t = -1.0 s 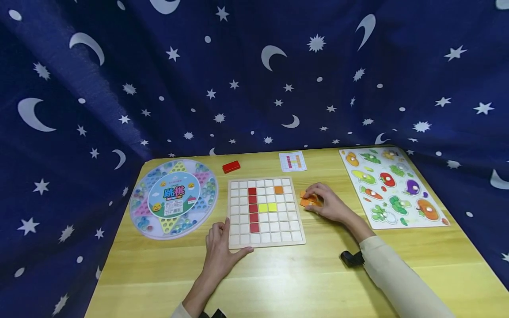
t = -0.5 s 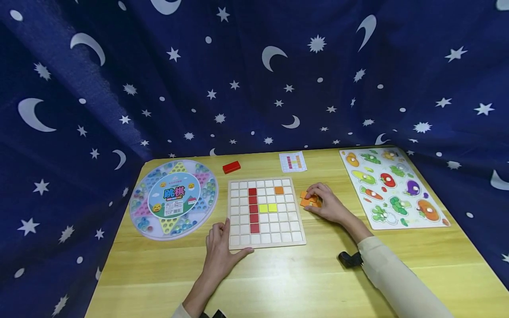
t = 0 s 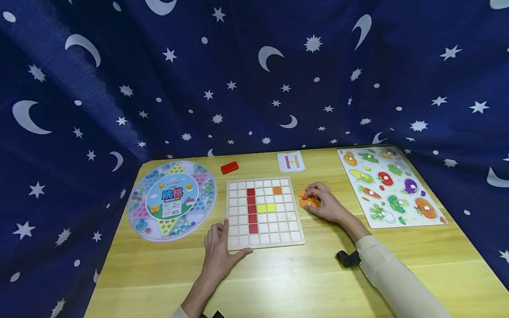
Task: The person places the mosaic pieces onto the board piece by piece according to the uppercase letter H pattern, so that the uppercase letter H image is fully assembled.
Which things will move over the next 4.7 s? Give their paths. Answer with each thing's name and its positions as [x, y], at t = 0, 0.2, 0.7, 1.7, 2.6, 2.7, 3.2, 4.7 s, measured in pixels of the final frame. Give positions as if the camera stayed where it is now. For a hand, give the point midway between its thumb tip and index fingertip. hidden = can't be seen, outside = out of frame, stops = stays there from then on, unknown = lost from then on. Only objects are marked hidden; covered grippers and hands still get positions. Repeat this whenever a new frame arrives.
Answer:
orange square mosaic tile: [304, 202] [304, 203] [304, 200] [305, 199] [297, 196] [293, 195] [280, 196] [279, 199]
right hand: [310, 206] [310, 205] [311, 204] [311, 202] [303, 199] [298, 198] [286, 199] [284, 202]

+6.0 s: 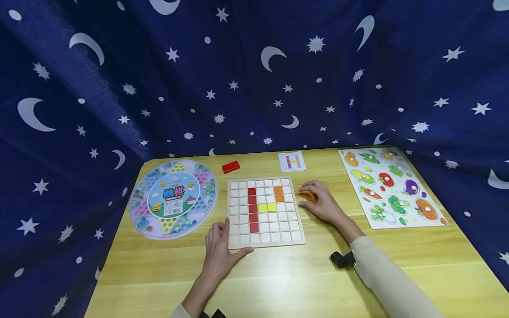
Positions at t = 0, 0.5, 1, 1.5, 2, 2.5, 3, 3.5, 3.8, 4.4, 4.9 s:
orange square mosaic tile: [309, 195] [311, 196] [311, 196] [310, 191] [310, 190] [309, 188] [306, 187] [289, 196] [282, 202] [280, 206] [280, 206]
right hand: [305, 199] [313, 197] [313, 197] [313, 193] [312, 190] [312, 188] [308, 188] [290, 198] [284, 205] [281, 209] [279, 210]

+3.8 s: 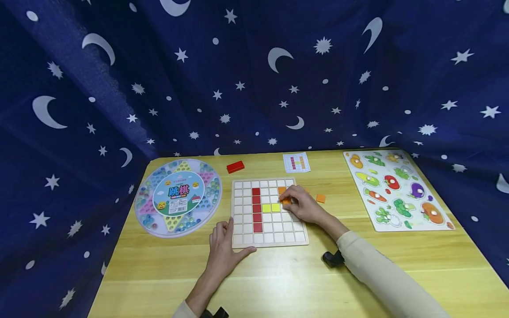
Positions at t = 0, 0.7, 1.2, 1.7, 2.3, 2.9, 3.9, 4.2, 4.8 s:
right hand: [288, 205] [285, 209] [283, 211] [284, 209] [296, 198] [309, 191] stops

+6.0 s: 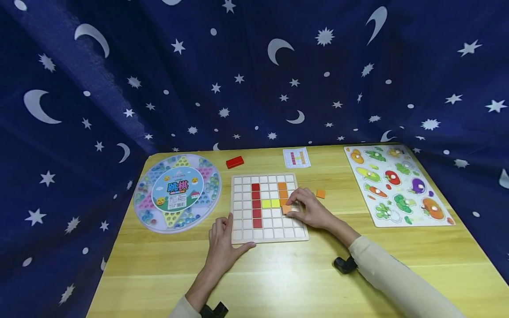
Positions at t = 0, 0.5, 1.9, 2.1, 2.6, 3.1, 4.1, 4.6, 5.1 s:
right hand: [294, 212] [293, 215] [288, 208] [288, 209] [304, 202] [324, 194] stops

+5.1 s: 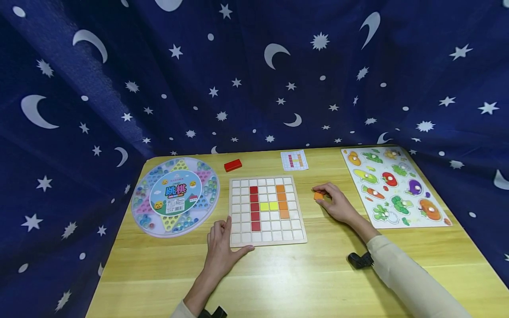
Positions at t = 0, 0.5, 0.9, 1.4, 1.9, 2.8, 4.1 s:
orange square mosaic tile: [318, 196] [318, 196] [318, 196] [317, 199] [296, 211] [286, 223] [285, 224]
right hand: [322, 196] [322, 196] [322, 196] [321, 198] [299, 213] [289, 227] [289, 222]

